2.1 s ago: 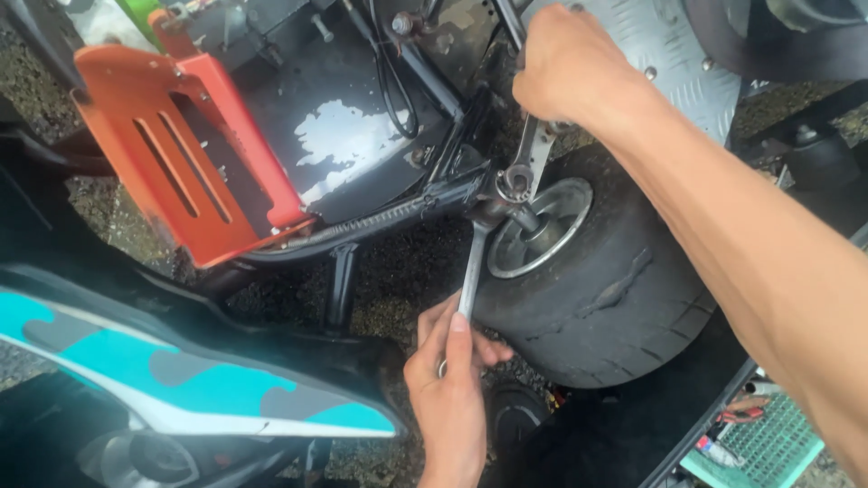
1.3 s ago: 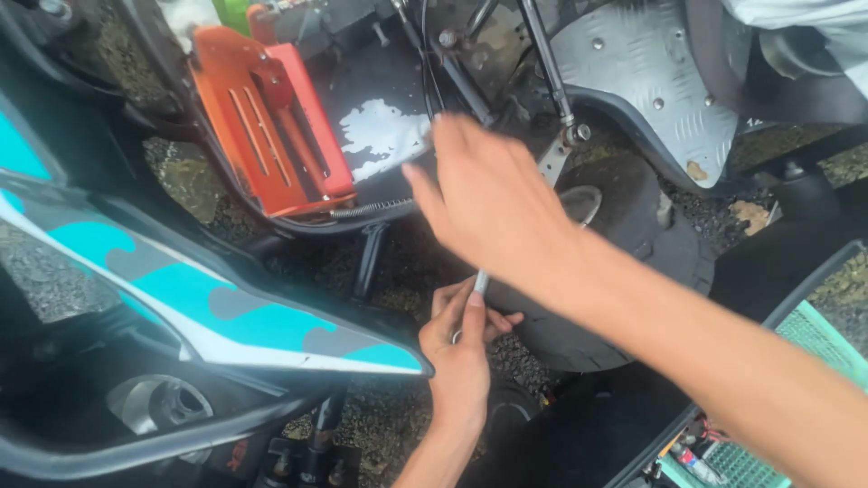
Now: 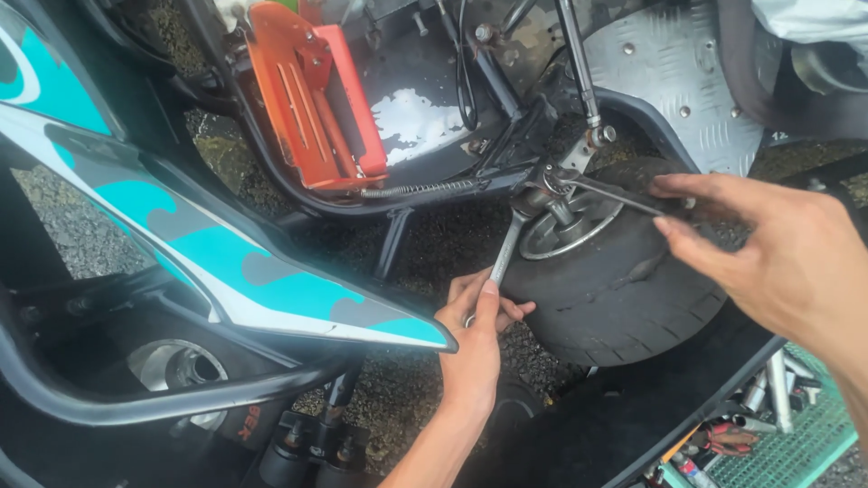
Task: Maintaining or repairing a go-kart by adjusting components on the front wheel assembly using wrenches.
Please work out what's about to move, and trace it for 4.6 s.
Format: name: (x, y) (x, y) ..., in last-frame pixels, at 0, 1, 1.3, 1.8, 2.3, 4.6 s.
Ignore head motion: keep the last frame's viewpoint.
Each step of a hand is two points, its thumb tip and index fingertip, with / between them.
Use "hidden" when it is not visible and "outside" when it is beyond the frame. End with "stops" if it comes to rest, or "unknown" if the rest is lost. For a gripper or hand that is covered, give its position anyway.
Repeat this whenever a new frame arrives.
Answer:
long dark steel wrench: (624, 198) (579, 114) (579, 146) (580, 231) (628, 194) (569, 147)
right hand: (660, 236)/(666, 182) (585, 64)/(580, 54) (463, 111)/(483, 80) (547, 250)/(553, 230) (669, 221)/(685, 186) (585, 110)/(586, 112)

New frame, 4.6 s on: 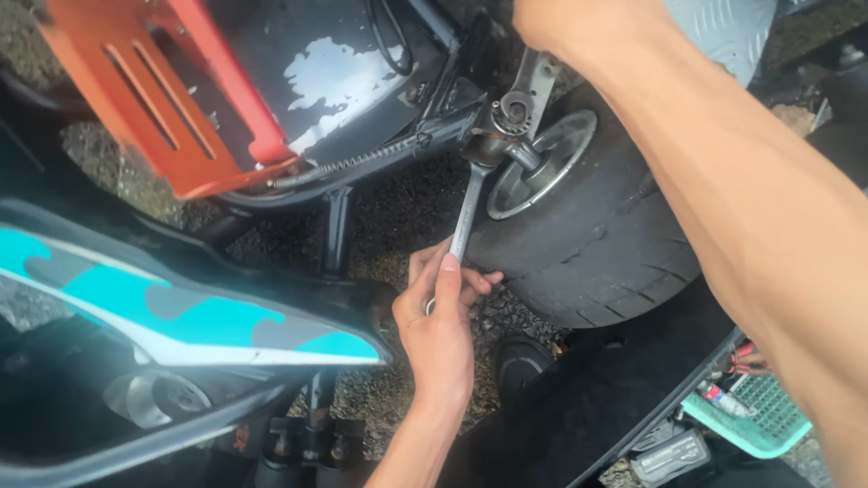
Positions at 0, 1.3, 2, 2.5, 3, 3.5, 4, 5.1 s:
long dark steel wrench: (525, 70) (499, 84) (528, 178) (588, 71) (572, 106) (551, 153) (589, 62) (601, 83)
right hand: (536, 17)/(538, 19) (440, 41)/(450, 40) (519, 216)/(524, 194) (663, 43)/(662, 9) (345, 100)/(338, 56) (601, 206)/(590, 188) (656, 23)/outside (701, 73)/(708, 38)

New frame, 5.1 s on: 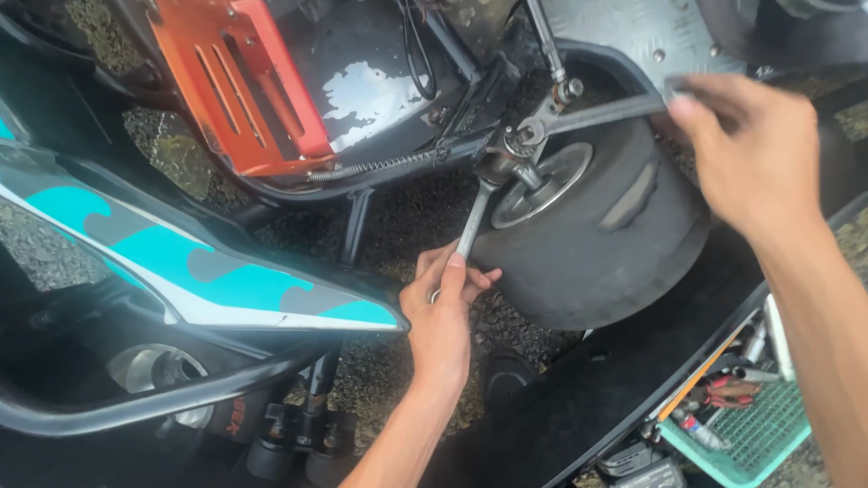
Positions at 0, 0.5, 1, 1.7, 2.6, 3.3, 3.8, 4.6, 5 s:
long dark steel wrench: (599, 114) (608, 113) (617, 112) (670, 104) (637, 98) (591, 88) (536, 70) (558, 140) (606, 119)
right hand: (681, 108)/(686, 82) (408, 115)/(415, 84) (672, 109)/(666, 84) (759, 93)/(749, 54) (683, 71)/(681, 43) (642, 39)/(638, 43) (547, 4)/(536, 22) (584, 151)/(585, 135) (680, 99)/(672, 76)

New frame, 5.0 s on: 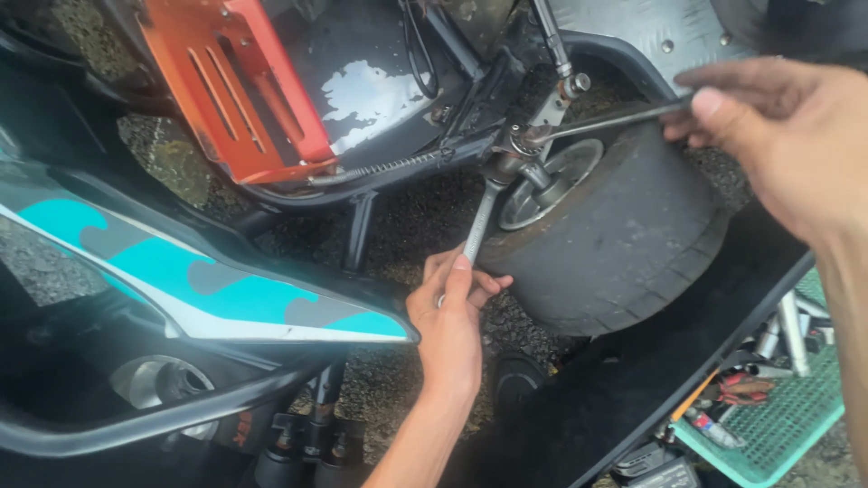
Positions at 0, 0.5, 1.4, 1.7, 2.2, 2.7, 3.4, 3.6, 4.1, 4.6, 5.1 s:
small silver combination wrench: (475, 240) (477, 239) (443, 240) (417, 247) stops
long dark steel wrench: (617, 119) (438, 25) (599, 136) (592, 115) (613, 111) (602, 130) (593, 135) (590, 136) (588, 134) (597, 122) (598, 125)
go-kart front wheel with black tire: (608, 228) (608, 228) (608, 228) (608, 228) (608, 228) (608, 228) (608, 228) (608, 228) (608, 228) (608, 228) (591, 241)
left hand: (461, 259)/(485, 249) (463, 251)/(485, 240) (460, 281)/(441, 243) (476, 179)/(459, 172) (509, 152)/(499, 133) (470, 278)/(467, 250) (488, 298)/(476, 283) (490, 301)/(473, 288) (497, 217)/(478, 168) (507, 241)/(497, 196) (496, 290)/(487, 237)
right hand: (696, 99)/(687, 75) (427, 50)/(450, 26) (663, 134)/(643, 132) (659, 91)/(637, 90) (690, 97)/(680, 85) (673, 104)/(656, 83) (458, 190)/(433, 147) (686, 144)/(676, 121) (593, 143)/(602, 116) (615, 109)/(621, 100) (626, 112)/(623, 105)

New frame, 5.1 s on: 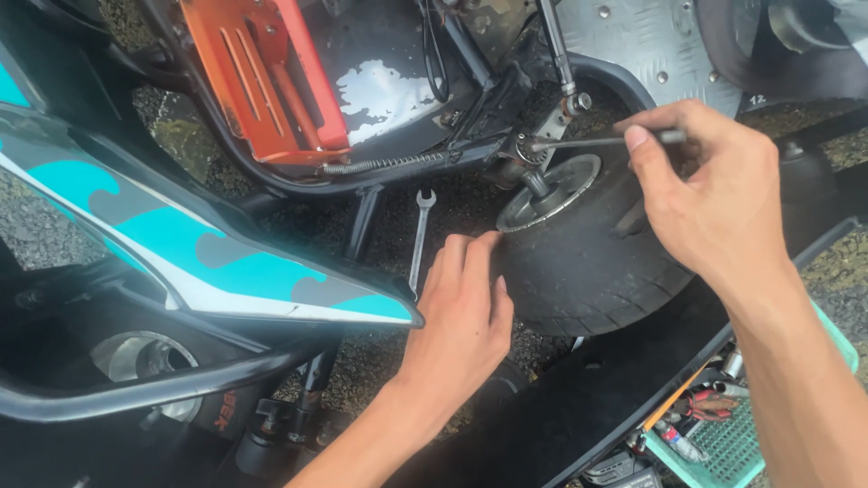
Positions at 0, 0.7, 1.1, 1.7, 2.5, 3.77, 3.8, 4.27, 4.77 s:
long dark steel wrench: (606, 141) (603, 125) (538, 105) (582, 149) hidden hidden hidden (604, 133) hidden
go-kart front wheel with black tire: (599, 241) (595, 231) (591, 244) (591, 240) (580, 245) (597, 233) (594, 232) (593, 235) (579, 244)
left hand: (499, 287)/(495, 236) (498, 285)/(490, 234) (498, 285)/(491, 234) (498, 293)/(486, 238) (500, 287)/(485, 235) (494, 283)/(477, 235) (494, 283)/(476, 234) (494, 274)/(476, 234) (477, 188)/(470, 175)
right hand: (633, 131)/(630, 125) (650, 116)/(646, 84) (528, 45)/(529, 48) (637, 157)/(622, 128) (445, 69)/(444, 32) (458, 155)/(455, 121) (483, 166)/(474, 128) (665, 120)/(670, 94) (432, 27)/(439, 13)

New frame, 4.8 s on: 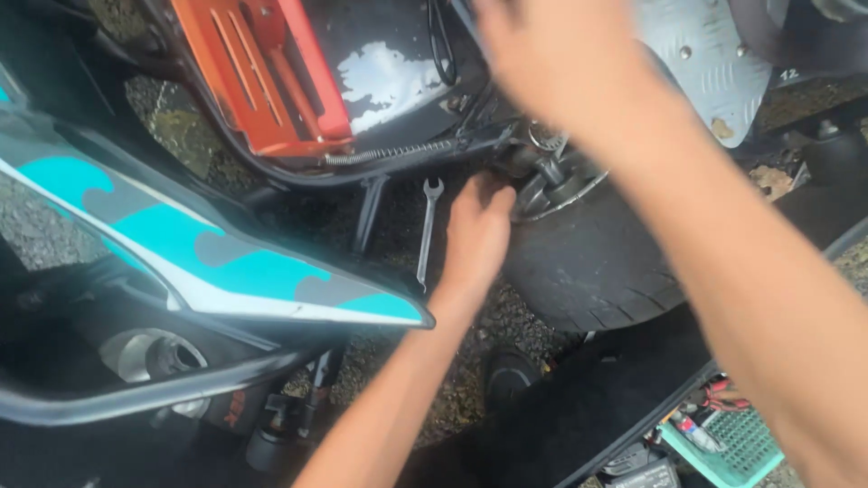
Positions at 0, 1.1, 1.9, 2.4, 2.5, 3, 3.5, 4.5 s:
long dark steel wrench: hidden (565, 71) (586, 65) (602, 60) (617, 49) (616, 37) (630, 31) (616, 60)
left hand: (504, 188)/(496, 173) (502, 178)/(506, 162) (503, 181)/(505, 166) (591, 164)/(559, 121) (649, 162)/(624, 90) (613, 88)/(573, 92) (596, 97)/(571, 102) (595, 90)/(603, 81)
right hand: (459, 23)/(466, 7) outside (521, 20)/outside outside outside (650, 2)/outside (615, 19)/outside (678, 12)/outside

